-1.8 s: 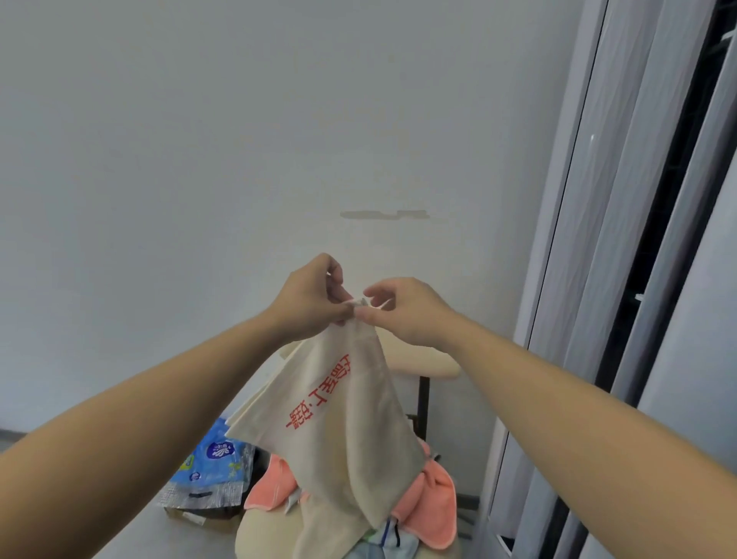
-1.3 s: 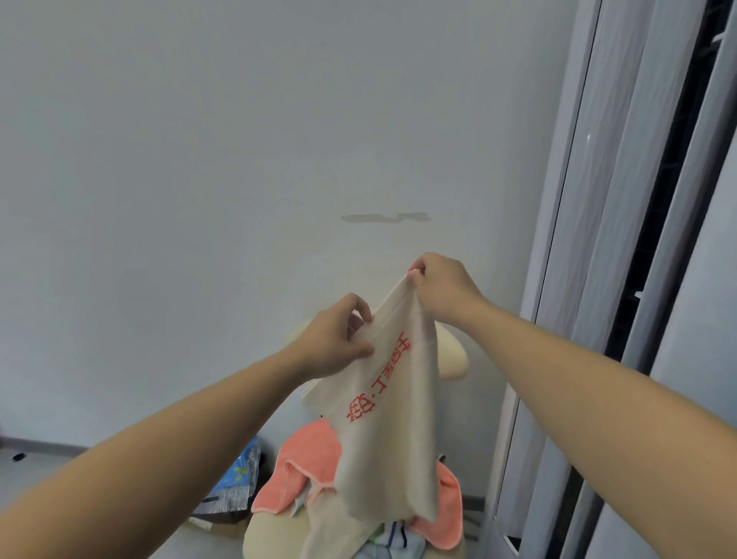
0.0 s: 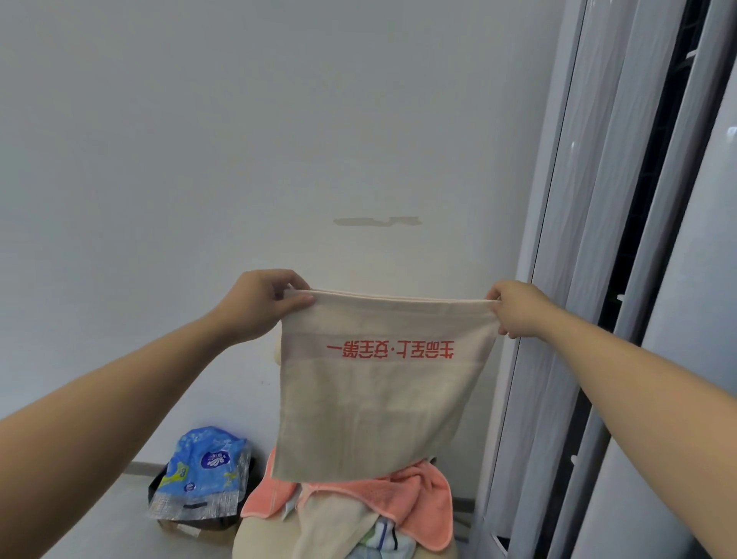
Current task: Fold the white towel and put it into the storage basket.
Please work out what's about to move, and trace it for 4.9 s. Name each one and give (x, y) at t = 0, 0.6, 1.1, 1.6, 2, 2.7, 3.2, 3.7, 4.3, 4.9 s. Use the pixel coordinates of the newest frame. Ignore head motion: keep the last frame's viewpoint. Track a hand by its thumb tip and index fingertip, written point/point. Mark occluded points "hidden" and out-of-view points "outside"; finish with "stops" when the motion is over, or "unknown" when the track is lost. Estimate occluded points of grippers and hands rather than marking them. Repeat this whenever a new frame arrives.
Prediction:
white towel with red lettering: (374, 386) (385, 394) (371, 397) (375, 395) (370, 425) (363, 455) (356, 507) (354, 483) (356, 477) (358, 476)
left hand: (313, 297)/(307, 301) (316, 308)/(301, 305) (294, 301)/(282, 308) (293, 324)/(287, 333) (300, 333)/(295, 342) (269, 429)/(263, 436) (268, 524)/(255, 535) (288, 439)/(287, 440) (296, 431)/(294, 434) (278, 436)/(291, 432)
right hand: (507, 311)/(490, 310) (510, 315)/(496, 318) (486, 312)/(482, 322) (484, 324)/(484, 330) (467, 343)/(462, 349) (466, 428)/(465, 437) (469, 528)/(474, 542) (435, 447)/(429, 446) (426, 448)/(422, 441) (445, 455)/(439, 445)

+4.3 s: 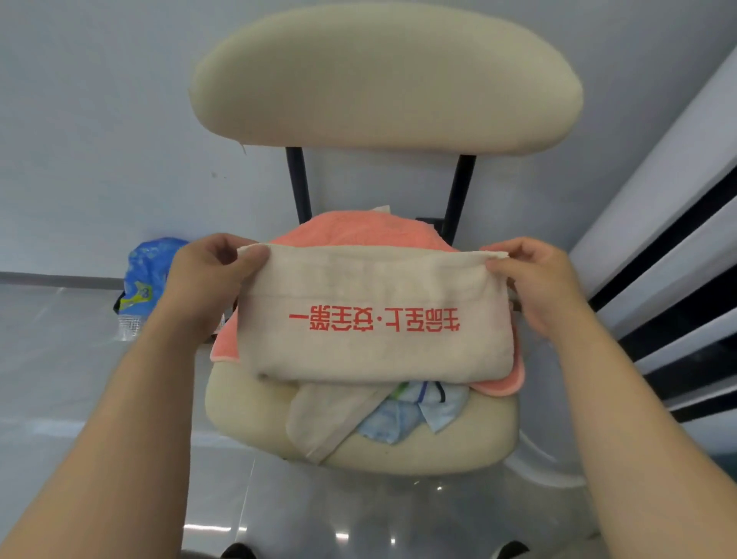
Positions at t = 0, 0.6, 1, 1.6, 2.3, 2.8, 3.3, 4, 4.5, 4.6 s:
white towel with red lettering: (375, 313) (387, 331) (399, 318) (409, 197) (390, 303) (403, 294) (415, 263) (439, 302) (443, 322) (444, 324)
left hand: (263, 249)/(261, 254) (214, 268)/(242, 258) (199, 248)/(183, 257) (195, 171)/(210, 189) (265, 316)/(299, 276) (284, 278)/(296, 237) (272, 278)/(284, 223) (366, 268)/(361, 174) (432, 252)/(448, 171) (446, 232)/(449, 160)
right hand: (490, 265)/(485, 255) (564, 287)/(555, 272) (605, 269)/(611, 289) (648, 213)/(631, 197) (504, 305)/(490, 303) (518, 285)/(504, 234) (562, 277)/(557, 214) (524, 264)/(519, 189) (461, 255)/(446, 179) (462, 250)/(442, 177)

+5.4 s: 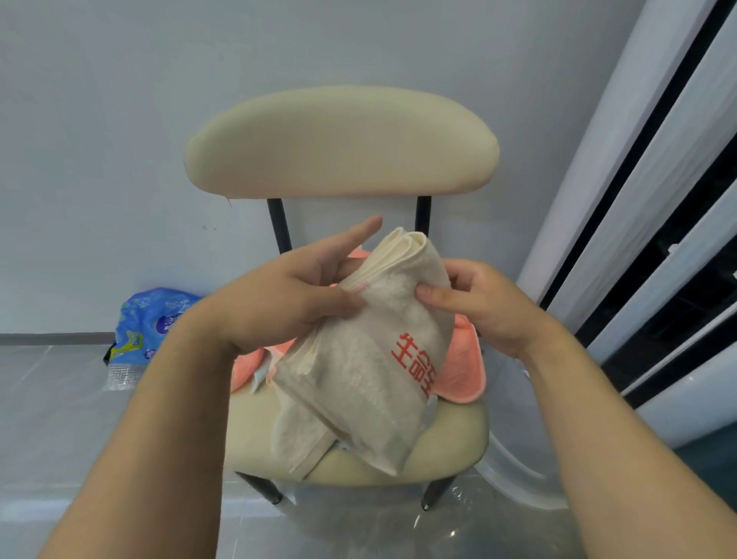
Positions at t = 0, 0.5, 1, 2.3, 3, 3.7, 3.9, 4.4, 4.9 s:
white towel with red lettering: (371, 352) (369, 321) (361, 306) (378, 324) (360, 316) outside outside outside outside
left hand: (357, 305)/(374, 223) (358, 242)/(348, 260) (321, 225)/(321, 232) (330, 276)/(334, 303) (304, 285)/(309, 309) unknown
right hand: (416, 291)/(401, 281) (395, 291)/(426, 276) (412, 301)/(419, 304) (405, 277)/(409, 296) (399, 280)/(402, 293) outside outside outside outside

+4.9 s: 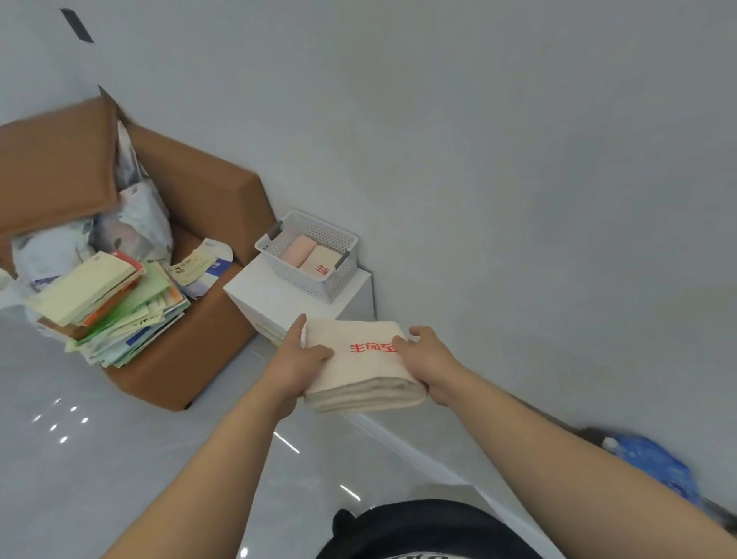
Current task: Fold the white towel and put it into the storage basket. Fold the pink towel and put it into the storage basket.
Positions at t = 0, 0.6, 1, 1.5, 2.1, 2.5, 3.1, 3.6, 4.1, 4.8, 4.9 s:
white towel with red lettering: (360, 361) (303, 252) (308, 229) (319, 255) (319, 263) (321, 255) (321, 255) (321, 255) hidden hidden hidden
left hand: (329, 345)/(310, 313) (285, 247)/(293, 242) (291, 233)/(306, 224) (301, 266)/(318, 250) (301, 269)/(325, 251) (286, 247)/(297, 245) (355, 256)/(363, 258) (502, 426)/(511, 424) outside outside outside
right hand: (397, 336)/(403, 332) (326, 255)/(325, 250) (321, 236)/(330, 228) (324, 267)/(333, 265) (325, 275)/(344, 259) (308, 256)/(319, 247) (372, 270)/(369, 270) (560, 482)/(538, 467) outside unknown

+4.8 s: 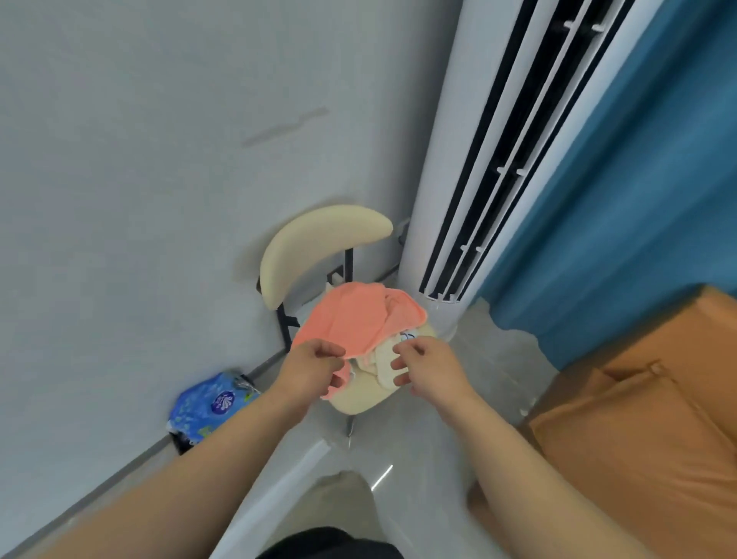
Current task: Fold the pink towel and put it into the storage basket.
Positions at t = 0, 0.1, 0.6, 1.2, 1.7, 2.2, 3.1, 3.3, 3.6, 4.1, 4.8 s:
coral pink towel: (357, 320) (357, 320) (357, 320) (357, 320) (357, 320) (374, 287) (383, 278) (373, 273) (381, 276) (382, 259) (395, 268)
left hand: (336, 364)/(341, 356) (340, 338)/(343, 332) (388, 262)/(389, 260) (407, 311)/(409, 306) (381, 352)/(379, 348) (419, 299)/(395, 297) (416, 273)/(412, 274) (402, 289)/(399, 280) (389, 308)/(392, 300) (384, 320)/(385, 303) (411, 291)/(409, 305)
right hand: (405, 348)/(395, 354) (412, 318)/(404, 328) (438, 250)/(440, 263) (426, 286)/(422, 292) (386, 334)/(380, 331) (410, 258)/(402, 263) (434, 237)/(433, 238) (444, 219)/(436, 223) (451, 199)/(437, 192) (460, 191)/(445, 184) (443, 202)/(445, 204)

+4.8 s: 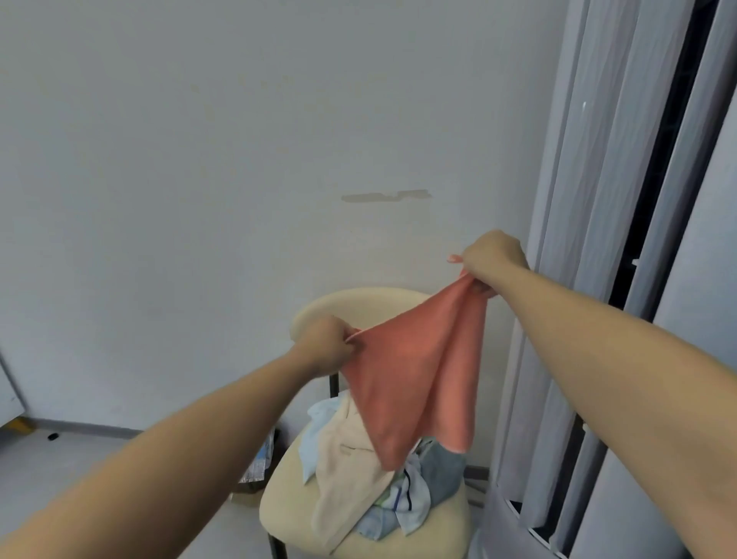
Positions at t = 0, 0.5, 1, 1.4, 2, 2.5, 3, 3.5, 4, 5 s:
coral pink towel: (420, 367) (376, 374) (386, 385) (391, 380) (371, 378) (325, 419) (368, 374) (397, 351) (400, 357) (365, 366)
left hand: (352, 342)/(335, 355) (303, 307)/(308, 317) (283, 314)/(286, 323) (300, 321)/(304, 302) (321, 280)/(315, 282) (349, 302)/(341, 285) (349, 328)/(355, 299) (327, 337)/(339, 338) (311, 305)/(300, 314) (282, 279)/(280, 291)
right hand: (463, 263)/(471, 270) (476, 301)/(493, 308) (483, 306)/(483, 308) (497, 307)/(493, 313) (483, 353)/(491, 354) (348, 300)/(353, 294) (401, 256)/(395, 260) (447, 244)/(443, 243) (478, 255)/(474, 251) (453, 294)/(455, 299)

